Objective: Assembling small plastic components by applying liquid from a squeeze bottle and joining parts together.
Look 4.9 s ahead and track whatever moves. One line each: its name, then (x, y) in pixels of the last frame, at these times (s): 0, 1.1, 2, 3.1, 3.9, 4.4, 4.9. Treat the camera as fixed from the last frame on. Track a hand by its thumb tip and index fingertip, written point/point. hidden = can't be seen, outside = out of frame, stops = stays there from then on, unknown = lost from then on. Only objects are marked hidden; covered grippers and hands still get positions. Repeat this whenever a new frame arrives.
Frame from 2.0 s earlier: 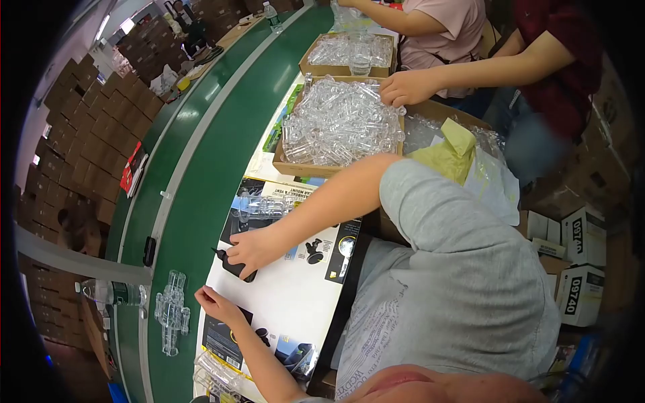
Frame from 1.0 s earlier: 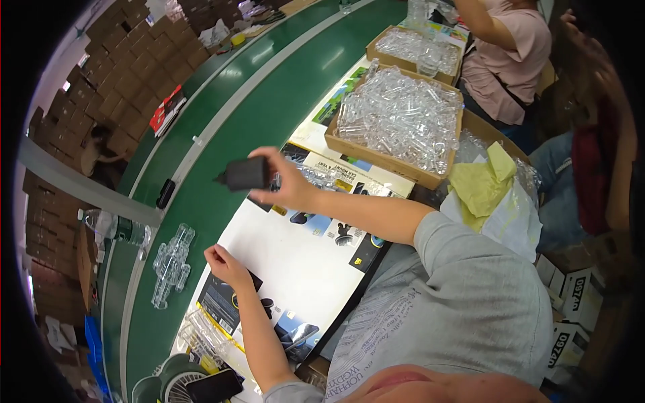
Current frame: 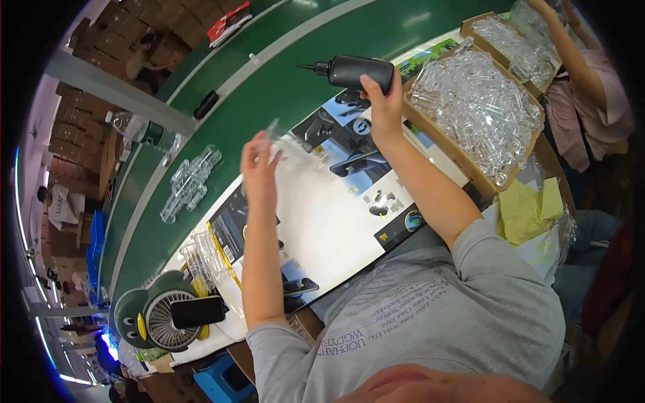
black squeeze bottle: (357, 73) (320, 135) (326, 122) (325, 143) (319, 149) (320, 147) (320, 144)
clear plastic piece with round base: (292, 149) (234, 200) (228, 204) (234, 202) (238, 202) stops
left hand: (266, 144)/(267, 143) (278, 197)/(242, 183) (229, 195)/(215, 196) (268, 196)/(242, 186) stops
right hand: (366, 78)/(374, 66) (326, 121)/(322, 127) (337, 111)/(332, 121) (327, 138)/(318, 124) (320, 147)/(312, 132) (320, 144)/(313, 131) (322, 141)/(315, 126)

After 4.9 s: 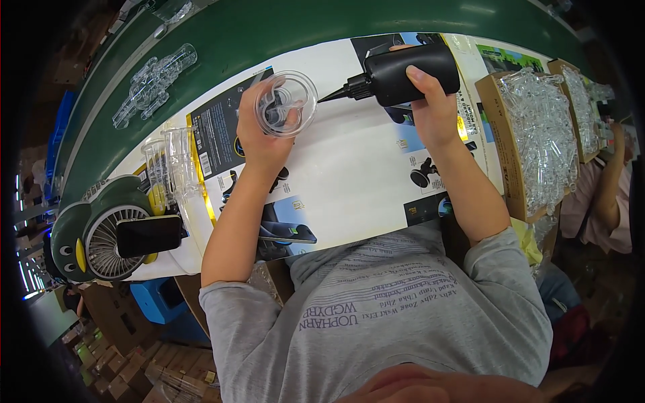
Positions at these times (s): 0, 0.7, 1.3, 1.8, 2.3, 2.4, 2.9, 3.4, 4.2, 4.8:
black squeeze bottle: (405, 75) (407, 72) (411, 68) (412, 66) (413, 65) (412, 65) (410, 66) (412, 64) (416, 65) (412, 70)
clear plastic piece with round base: (284, 105) (286, 105) (293, 103) (290, 94) (293, 91) (294, 89) (295, 94) (297, 98) (296, 116) (299, 141)
right hand: (413, 73)/(407, 51) (415, 71)/(409, 50) (416, 69)/(413, 51) (416, 67)/(413, 49) (415, 65)/(414, 50) (414, 65)/(414, 50) (413, 65)/(410, 52) (415, 64)/(412, 50) (427, 64)/(417, 48) (425, 66)/(406, 50)

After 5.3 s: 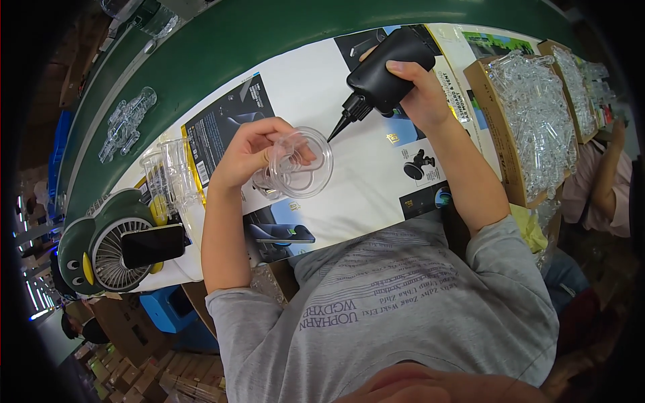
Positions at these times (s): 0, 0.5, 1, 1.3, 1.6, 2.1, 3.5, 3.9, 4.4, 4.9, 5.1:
black squeeze bottle: (387, 74) (383, 81) (379, 85) (380, 85) (379, 85) (379, 85) (382, 76) (377, 45) (345, 70) stops
clear plastic piece with round base: (293, 166) (295, 180) (299, 191) (300, 193) (302, 195) (305, 196) (301, 188) (286, 139) (290, 143) (272, 118) (244, 103)
left hand: (284, 153)/(297, 139) (290, 165)/(305, 155) (298, 175)/(312, 167) (301, 178)/(314, 171) (307, 180)/(318, 174) (313, 180)/(323, 176) (290, 190)/(301, 156) (274, 148)/(277, 111) (276, 154)/(280, 114) (265, 136)/(259, 95) (249, 118)/(236, 84)
right hand: (395, 62)/(372, 55) (388, 70)/(366, 65) (383, 74)/(363, 68) (384, 74)/(364, 67) (381, 76)/(367, 70) (383, 74)/(362, 69) (388, 63)/(365, 56) (381, 51)/(377, 26) (377, 81)/(341, 56) (373, 69)/(360, 54) (373, 65)/(364, 49)

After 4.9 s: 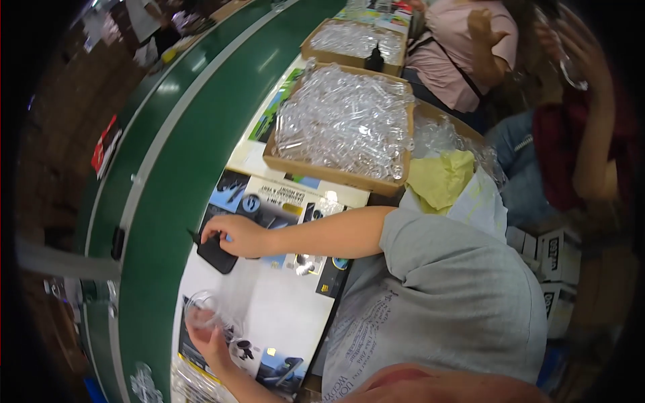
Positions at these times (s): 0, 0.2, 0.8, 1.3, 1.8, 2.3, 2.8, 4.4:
clear plastic piece with round base: (212, 316) (193, 318) (195, 315) stops
left hand: (216, 330)/(195, 309) (202, 325)/(179, 310) (219, 313)/(202, 302) unknown
right hand: (224, 241)/(210, 242) (224, 237)/(210, 234) (222, 233)/(214, 233) stops

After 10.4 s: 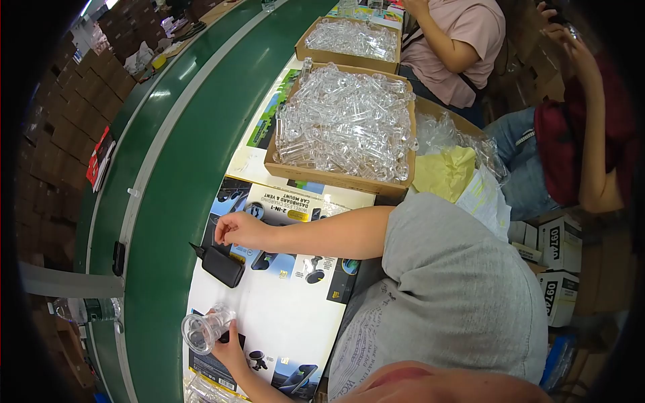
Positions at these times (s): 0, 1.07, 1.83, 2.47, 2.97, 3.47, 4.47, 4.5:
clear plastic piece with round base: hidden (208, 329) (207, 330) (210, 329) (214, 301) stops

